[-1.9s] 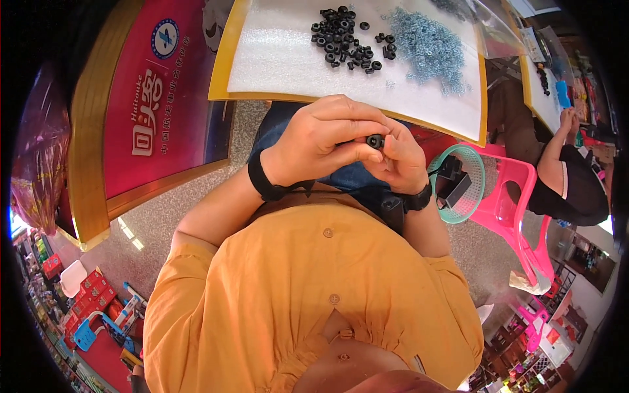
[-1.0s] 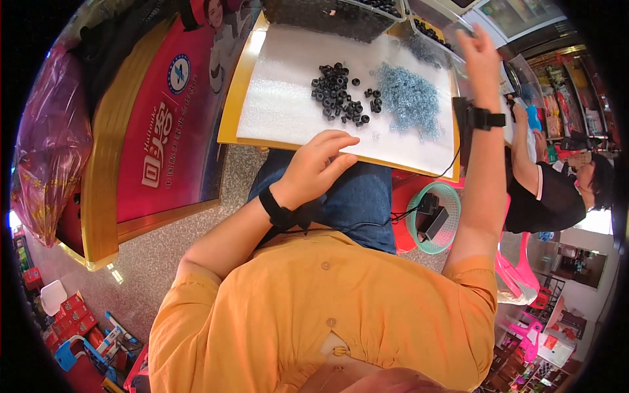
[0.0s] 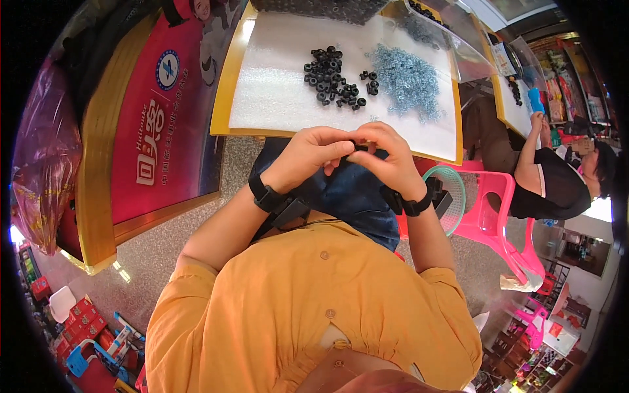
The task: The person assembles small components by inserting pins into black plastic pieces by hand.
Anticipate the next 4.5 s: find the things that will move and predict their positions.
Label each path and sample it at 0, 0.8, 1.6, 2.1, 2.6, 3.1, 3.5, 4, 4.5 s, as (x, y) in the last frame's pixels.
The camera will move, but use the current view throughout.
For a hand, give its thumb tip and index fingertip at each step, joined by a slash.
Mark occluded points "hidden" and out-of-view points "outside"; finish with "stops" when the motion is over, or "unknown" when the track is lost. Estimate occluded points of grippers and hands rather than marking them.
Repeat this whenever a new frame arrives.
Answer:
black plastic ring piece: (359, 147) (349, 141) (350, 145) (347, 141) (340, 127) (336, 126) (342, 131) (343, 132) (351, 141)
small black pin: hidden hidden hidden hidden hidden (369, 91) (373, 123) (373, 123) (374, 144)
tiny translucent blue piece: (374, 118) (378, 113) (354, 143) hidden hidden hidden hidden hidden hidden
left hand: (351, 143)/(358, 143) (349, 146)/(352, 141) (352, 152)/(353, 136) (350, 151)/(353, 135) (344, 138)/(345, 124) (344, 138)/(344, 123) (347, 141)/(347, 128) (345, 141)/(347, 127) (351, 153)/(354, 134)
right hand: (358, 150)/(357, 136) (377, 116)/(378, 110) (359, 144)/(358, 140) (357, 143)/(356, 137) (361, 93)/(360, 89) (371, 82)/(372, 82) (382, 125)/(379, 118) (377, 127)/(373, 116) (373, 152)/(376, 137)

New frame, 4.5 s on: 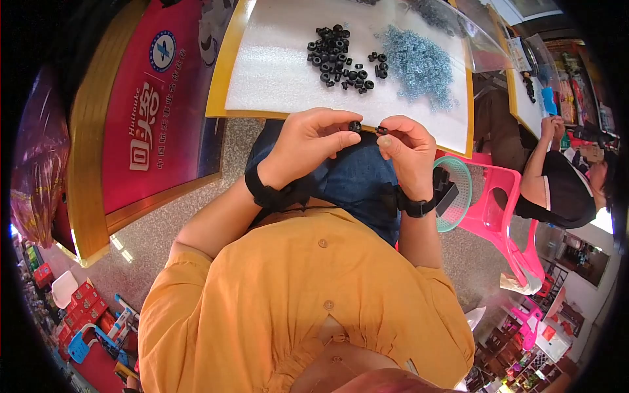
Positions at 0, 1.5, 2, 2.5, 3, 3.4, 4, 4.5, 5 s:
black plastic ring piece: (355, 127) (357, 122) (357, 124) (364, 138) (362, 144) (366, 152) (365, 150) (354, 143) (362, 151)
small black pin: (380, 131) (364, 137) (365, 136) (371, 137) (370, 144) hidden hidden hidden hidden
left hand: (355, 139)/(358, 119) (356, 129)/(363, 121) (357, 132)/(364, 122) (362, 148)/(368, 129) (359, 153)/(369, 133) (361, 159)/(374, 138) (361, 159)/(369, 140) (353, 151)/(361, 135) (359, 162)/(370, 140)
right hand: (379, 139)/(383, 123) (359, 148)/(365, 129) (362, 147)/(366, 132) (373, 144)/(376, 132) (373, 150)/(376, 138) (376, 144)/(362, 142) (375, 139)/(357, 145) (368, 137)/(346, 144) (382, 142)/(348, 145)

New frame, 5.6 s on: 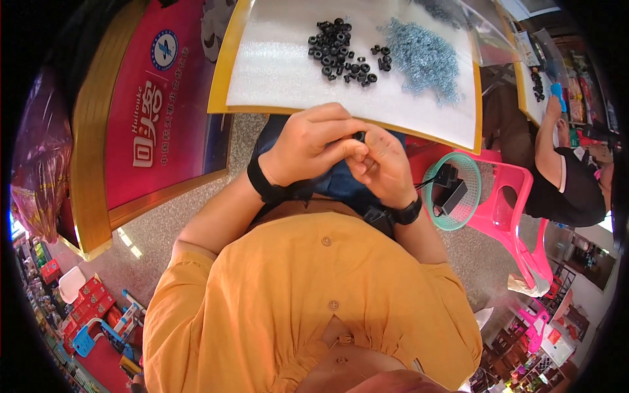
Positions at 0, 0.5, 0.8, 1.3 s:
black plastic ring piece: (359, 137) outside hidden hidden
left hand: (362, 148)/(366, 127) (357, 122)/(361, 97) (352, 118)/(357, 98) (349, 112)/(355, 97)
right hand: (375, 129)/(350, 136) outside (401, 41)/(399, 36) (388, 43)/(387, 39)

